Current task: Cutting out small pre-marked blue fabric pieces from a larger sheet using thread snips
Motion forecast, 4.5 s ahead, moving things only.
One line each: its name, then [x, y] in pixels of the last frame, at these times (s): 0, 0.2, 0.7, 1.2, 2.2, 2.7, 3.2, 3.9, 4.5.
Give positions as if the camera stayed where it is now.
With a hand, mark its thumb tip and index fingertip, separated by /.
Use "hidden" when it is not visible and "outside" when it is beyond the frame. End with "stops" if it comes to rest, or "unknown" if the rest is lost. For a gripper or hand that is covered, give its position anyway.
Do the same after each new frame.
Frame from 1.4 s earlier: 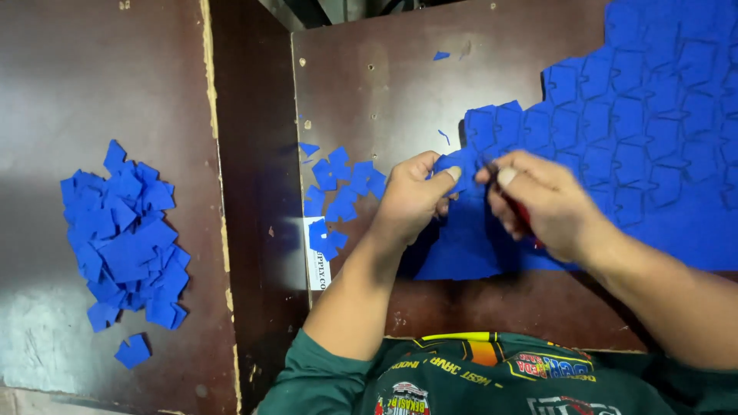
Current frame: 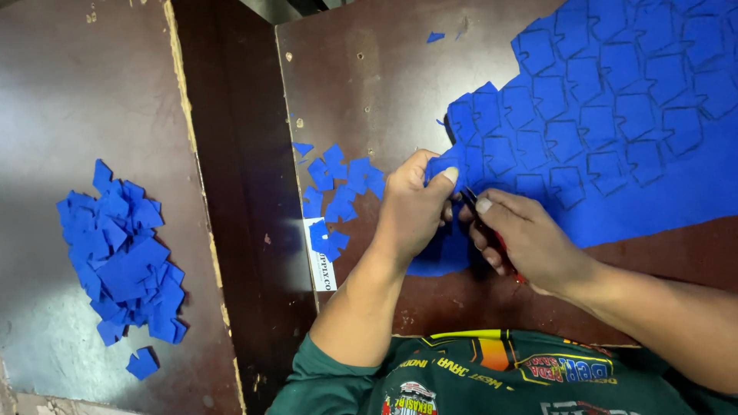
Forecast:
large marked blue fabric sheet: [600, 127] [602, 126] [600, 122] [601, 120] [596, 120] [594, 119] [592, 120] [592, 117] [582, 111]
red-handled thread snips: [489, 228] [487, 227] [487, 230] [484, 227] [472, 202] [472, 203] [471, 202] [471, 200] [468, 193]
left hand: [452, 175]/[456, 184] [446, 169]/[449, 181] [446, 170]/[445, 180] [451, 170]/[454, 174] [452, 188]/[458, 174] [452, 188]/[456, 174] [453, 188]/[457, 175] [454, 188]/[458, 172] [459, 192]/[462, 179]
right hand: [477, 203]/[470, 225] [474, 204]/[467, 228] [472, 208]/[466, 231] [472, 205]/[467, 228] [475, 201]/[464, 222] [473, 200]/[464, 223] [475, 202]/[464, 220] [473, 197]/[466, 226] [472, 195]/[459, 215]

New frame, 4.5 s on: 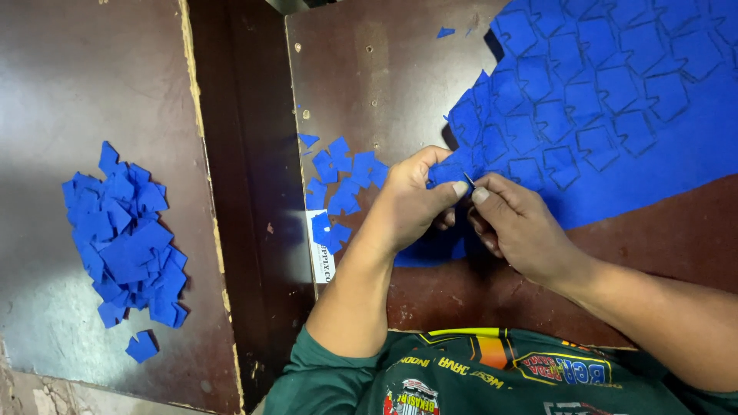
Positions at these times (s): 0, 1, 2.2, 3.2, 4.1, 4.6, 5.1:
large marked blue fabric sheet: [590, 110] [583, 103] [571, 93] [565, 94] [579, 61] [577, 73] outside
red-handled thread snips: [473, 189] [471, 186] [472, 182] [473, 184] [514, 147] [625, 35] [634, 222]
small blue fabric pentagon: hidden hidden hidden hidden hidden [466, 187] [364, 163]
left hand: [464, 187]/[467, 175] [460, 182]/[458, 179] [464, 185]/[457, 193] [464, 196]/[455, 200] [471, 213]/[456, 220] [460, 210]/[457, 224] [441, 171]/[434, 162]
right hand: [476, 191]/[463, 211] [477, 190]/[460, 205] [477, 185]/[463, 206] [478, 186]/[471, 210] [508, 164]/[530, 175] [631, 43]/[623, 9] [643, 233]/[685, 200]

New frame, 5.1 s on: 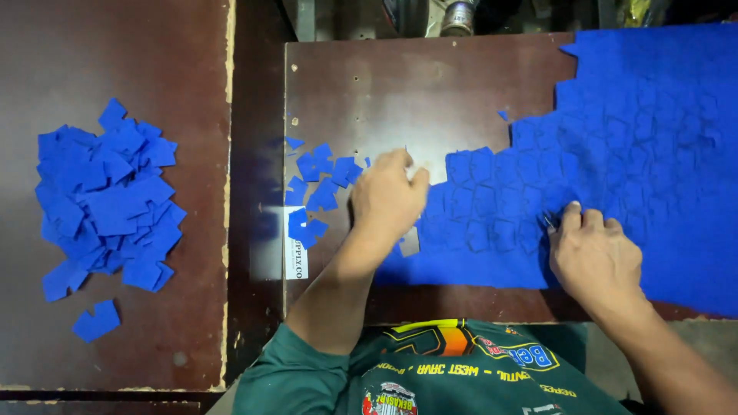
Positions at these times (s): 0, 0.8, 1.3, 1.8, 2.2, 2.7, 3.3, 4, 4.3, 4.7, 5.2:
large marked blue fabric sheet: [611, 179] [591, 173] [596, 157] [608, 158] [590, 181] [558, 248] [551, 222] [543, 222] [549, 196] stops
red-handled thread snips: [550, 222] [484, 187] [474, 139] [511, 147] [537, 159] [570, 174] [497, 141] [482, 173] [472, 185] [467, 188] [461, 189]
left hand: [419, 170]/[409, 167] [438, 176]/[436, 155] [432, 164]/[436, 158] [441, 140]/[446, 147] [426, 152]/[429, 140] [439, 157]/[443, 157] [432, 146]/[432, 123] [425, 142]/[424, 144] stops
right hand: [556, 230]/[579, 205] [490, 185]/[487, 161] [475, 154]/[475, 152] [497, 135]/[491, 127] [613, 105]/[606, 75] [572, 185]/[572, 173] [497, 118]/[479, 118] [473, 149]/[453, 141] [455, 165]/[446, 180] [451, 165]/[444, 180] [451, 165]/[440, 177]

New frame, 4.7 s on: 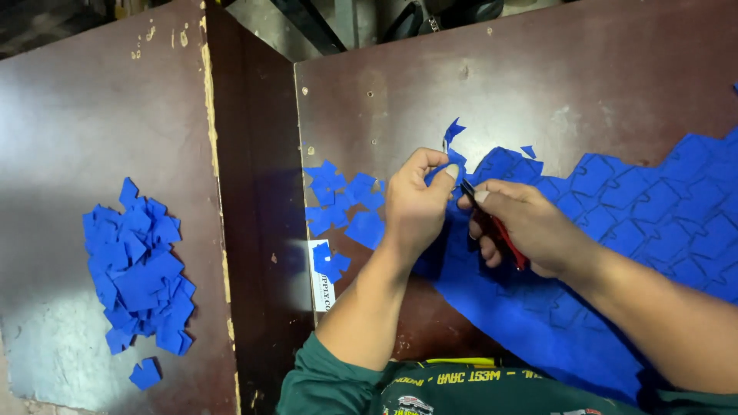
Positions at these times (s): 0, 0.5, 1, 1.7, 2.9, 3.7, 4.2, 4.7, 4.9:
red-handled thread snips: [496, 226] [488, 225] [491, 223] [475, 193] [474, 193] [473, 194] [475, 193] stops
left hand: [452, 168]/[453, 164] [448, 171]/[450, 170] [451, 177]/[452, 175] [452, 178]/[457, 178] [458, 177]/[459, 172] [454, 173]/[459, 182] stops
right hand: [475, 196]/[466, 216] [476, 195]/[463, 210] [479, 197]/[464, 211] [476, 193]/[465, 207] [477, 194]/[464, 209] [476, 197]/[463, 209] [477, 194]/[464, 207] [477, 190]/[462, 204] [476, 190]/[461, 202]

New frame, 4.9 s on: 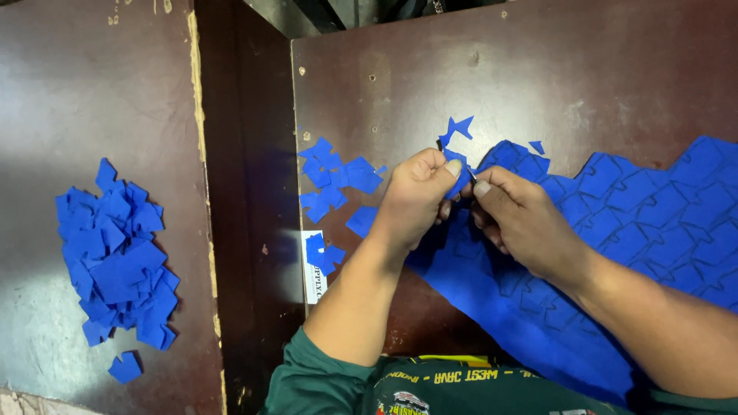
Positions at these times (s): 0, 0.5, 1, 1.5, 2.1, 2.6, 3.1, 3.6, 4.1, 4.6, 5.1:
large marked blue fabric sheet: [617, 240] [615, 240] [616, 238] [618, 239] [616, 242] [614, 242] [615, 242] [613, 243] [619, 243] [627, 246] [633, 247]
red-handled thread snips: [475, 183] [476, 183] [476, 182] [478, 182] [478, 184] [476, 183] [475, 182] [474, 183] [501, 200] [513, 189] [516, 187]
left hand: [457, 163]/[462, 175] [456, 161]/[456, 174] [453, 156]/[456, 174] [458, 162]/[459, 178] [459, 164]/[461, 183] [459, 167]/[457, 189] [454, 167]/[455, 186] [458, 172]/[456, 194] [454, 183]/[462, 176] [472, 187]/[461, 170] [473, 175]/[473, 180]
right hand: [479, 186]/[462, 198] [480, 187]/[464, 198] [480, 183]/[463, 199] [481, 184]/[463, 198] [478, 186]/[460, 196] [478, 185]/[462, 195] [477, 184]/[461, 198] [473, 185]/[459, 196] [499, 169]/[477, 174] [489, 171]/[494, 157] [492, 165]/[504, 157]

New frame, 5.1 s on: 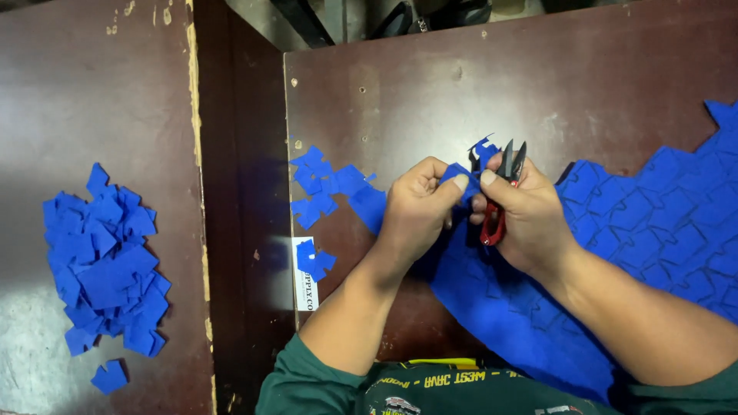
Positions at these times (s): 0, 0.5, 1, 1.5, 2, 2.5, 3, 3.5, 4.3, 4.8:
large marked blue fabric sheet: [609, 248] [595, 243] [593, 242] [594, 243] [595, 244] [593, 244] [594, 244] [595, 245] [598, 245] [606, 247]
red-handled thread snips: [500, 194] [493, 200] [473, 202] [465, 188] [467, 188] [467, 188] [468, 186] [471, 185] [484, 203] [513, 181]
left hand: [461, 182]/[460, 187] [433, 160]/[436, 170] [435, 159]/[438, 156] [441, 159]/[443, 157] [445, 161]/[446, 159] [444, 159]/[445, 158] [449, 164]/[450, 164] [457, 171]/[456, 172] [444, 167]/[452, 163] [432, 174]/[441, 158]
right hand: [478, 173]/[489, 166] [493, 185]/[472, 164] [471, 188]/[447, 194] [467, 188]/[451, 201] [466, 187]/[451, 200] [468, 188]/[452, 199] [467, 185]/[451, 200] [471, 186]/[469, 212] [481, 178]/[462, 185] [492, 167]/[493, 156]

